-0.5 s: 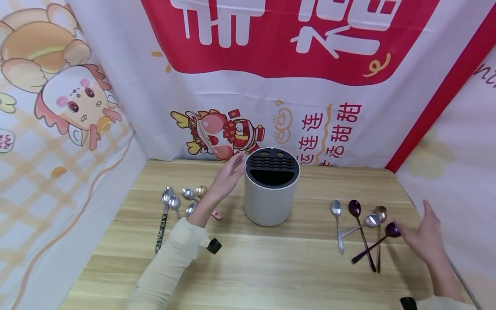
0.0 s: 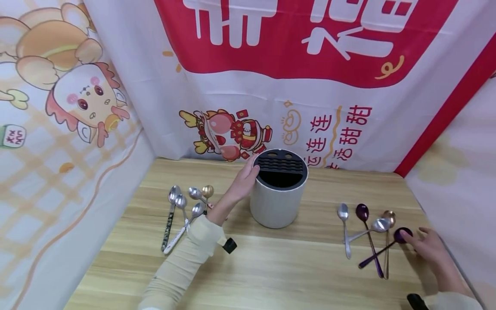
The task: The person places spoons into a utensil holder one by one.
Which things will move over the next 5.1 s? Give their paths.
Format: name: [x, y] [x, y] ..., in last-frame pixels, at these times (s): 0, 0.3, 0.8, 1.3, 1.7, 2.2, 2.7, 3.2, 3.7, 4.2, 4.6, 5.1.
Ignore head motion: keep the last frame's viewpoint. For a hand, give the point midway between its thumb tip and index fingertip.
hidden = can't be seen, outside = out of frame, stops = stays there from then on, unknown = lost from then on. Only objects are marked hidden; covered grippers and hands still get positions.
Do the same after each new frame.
purple round-bowled spoon: [387, 247] [387, 247] [386, 250] [389, 247] [392, 241] [389, 233] [380, 227] [377, 222] [375, 216] [368, 207] [365, 202] [366, 194]
right hand: [407, 227] [404, 229] [401, 236] [402, 231] [404, 220] [402, 209] [396, 203] [391, 197] [390, 193] [385, 183] [384, 177] [385, 170]

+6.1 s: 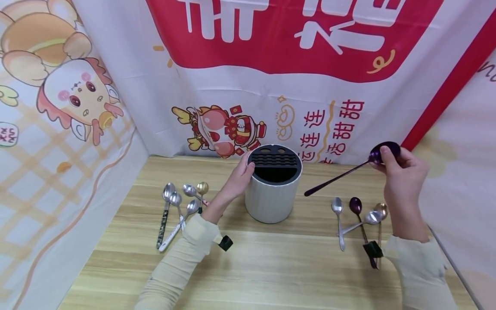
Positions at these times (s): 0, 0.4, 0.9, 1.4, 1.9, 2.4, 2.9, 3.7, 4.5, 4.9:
purple round-bowled spoon: [354, 169] [352, 161] [348, 156] [345, 151] [337, 146] [326, 146] [317, 149] [304, 154] [298, 163] [295, 166]
right hand: [376, 146] [375, 139] [372, 132] [366, 126] [357, 121] [342, 122] [326, 126] [306, 135] [297, 146] [294, 150]

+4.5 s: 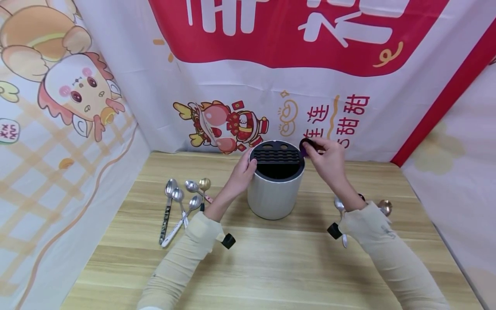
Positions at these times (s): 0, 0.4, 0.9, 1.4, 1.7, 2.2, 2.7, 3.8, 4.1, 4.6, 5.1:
right hand: [300, 142] [297, 147] [297, 148] [301, 151] [306, 154] [316, 158] [324, 165] [332, 185] [332, 194] [333, 200] [336, 201]

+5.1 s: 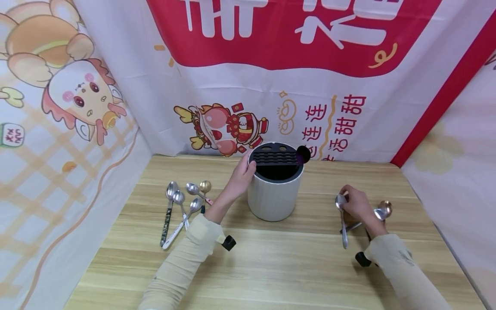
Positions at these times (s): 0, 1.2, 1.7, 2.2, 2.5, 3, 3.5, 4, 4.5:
silver spoon: [343, 220] [346, 218] [344, 210] [343, 205] [343, 201] [338, 195] [338, 189] [337, 181] [337, 173]
right hand: [336, 200] [339, 197] [342, 189] [345, 183] [346, 179] [343, 172] [344, 167] [343, 160] [346, 153]

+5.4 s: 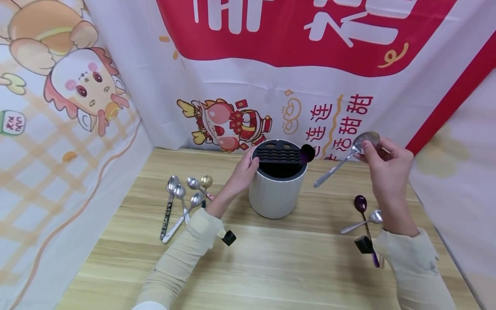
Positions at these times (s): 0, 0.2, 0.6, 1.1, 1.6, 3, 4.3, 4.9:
silver spoon: [346, 160] [343, 157] [336, 151] [327, 146] [315, 148] [300, 158] [296, 165] hidden
right hand: [358, 139] [356, 136] [350, 130] [339, 128] [326, 130] [297, 148] [290, 158] [302, 155]

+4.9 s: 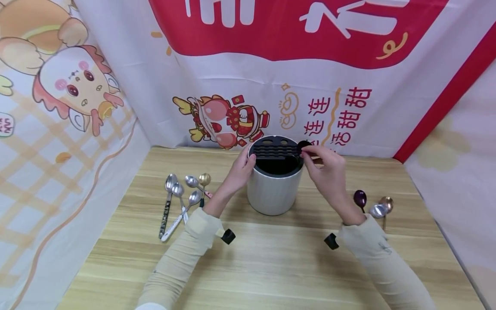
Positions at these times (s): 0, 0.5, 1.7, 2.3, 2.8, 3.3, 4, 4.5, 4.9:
right hand: [299, 152] [309, 154] [349, 172] [363, 186] [371, 200] [371, 206] [375, 203] [376, 200] [374, 197]

